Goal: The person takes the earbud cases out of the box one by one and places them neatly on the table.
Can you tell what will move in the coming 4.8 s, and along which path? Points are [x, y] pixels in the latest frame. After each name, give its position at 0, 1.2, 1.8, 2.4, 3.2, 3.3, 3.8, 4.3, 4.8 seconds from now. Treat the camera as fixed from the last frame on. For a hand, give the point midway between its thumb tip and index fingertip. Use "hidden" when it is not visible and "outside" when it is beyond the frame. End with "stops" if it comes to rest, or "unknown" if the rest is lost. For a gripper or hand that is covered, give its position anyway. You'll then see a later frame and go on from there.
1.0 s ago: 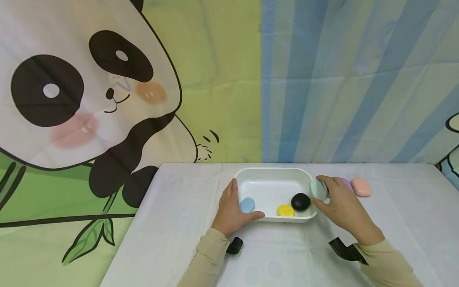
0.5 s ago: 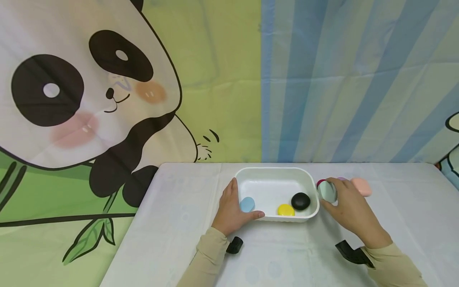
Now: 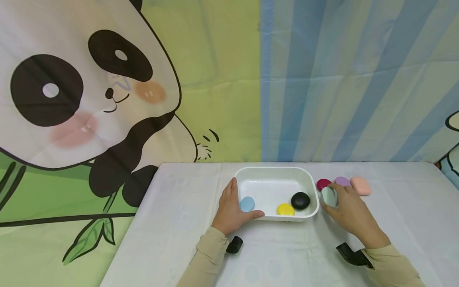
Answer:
right hand: [327, 198] [327, 202] [318, 189] [285, 187] [258, 194] [256, 194] [250, 199] [250, 200] [248, 204]

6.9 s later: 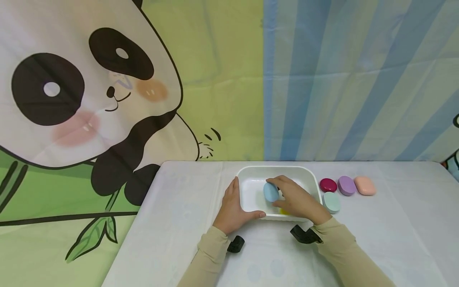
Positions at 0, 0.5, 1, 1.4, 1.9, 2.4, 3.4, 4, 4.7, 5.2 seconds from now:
light blue earbud case: [271, 192] [283, 190] [300, 190] [314, 194] [328, 197] [340, 201] [351, 207] stops
right hand: [269, 194] [281, 192] [299, 192] [312, 194] [325, 198] [337, 203] [350, 208] [351, 207] [327, 192] [313, 190]

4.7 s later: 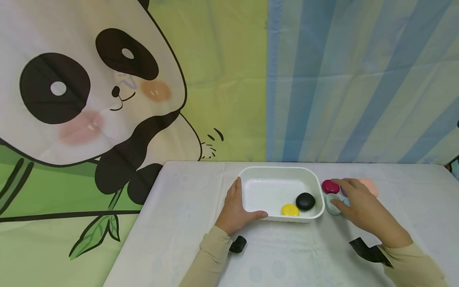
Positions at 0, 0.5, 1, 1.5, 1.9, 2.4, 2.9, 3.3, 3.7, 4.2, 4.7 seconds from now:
black earbud case: [306, 202] [306, 202] [306, 202] [306, 202] [299, 202] [298, 204] [298, 203] [298, 198] [300, 195] [306, 192] [318, 193]
right hand: [330, 193] [315, 191] [303, 193] [300, 199] [300, 207] [303, 206] [302, 204] [301, 201] [299, 197] [306, 194] [317, 195]

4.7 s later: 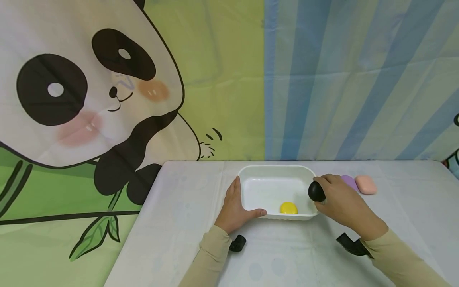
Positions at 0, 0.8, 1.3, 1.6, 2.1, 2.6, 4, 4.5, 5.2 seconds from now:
black earbud case: [316, 191] [338, 195] [353, 199] [360, 201] [369, 206] [370, 208] hidden [372, 205] [372, 205]
right hand: [316, 193] [336, 197] [350, 202] [358, 205] [367, 207] [370, 207] [332, 194] [309, 193] [291, 205]

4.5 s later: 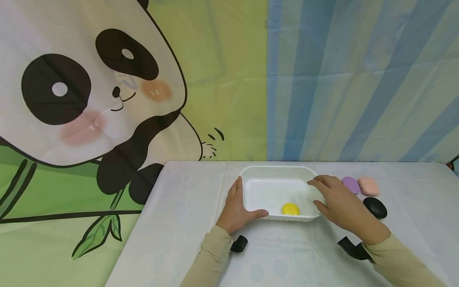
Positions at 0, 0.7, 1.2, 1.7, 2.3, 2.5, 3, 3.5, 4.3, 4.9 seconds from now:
yellow earbud case: [290, 210] [290, 210] [290, 208] [288, 206] [289, 203] [292, 200] [300, 199] [312, 202] [332, 212] [336, 220]
right hand: [311, 194] [293, 205] [290, 211] [287, 208] [288, 204] [292, 203] [301, 203] [312, 205] [334, 216] [337, 225]

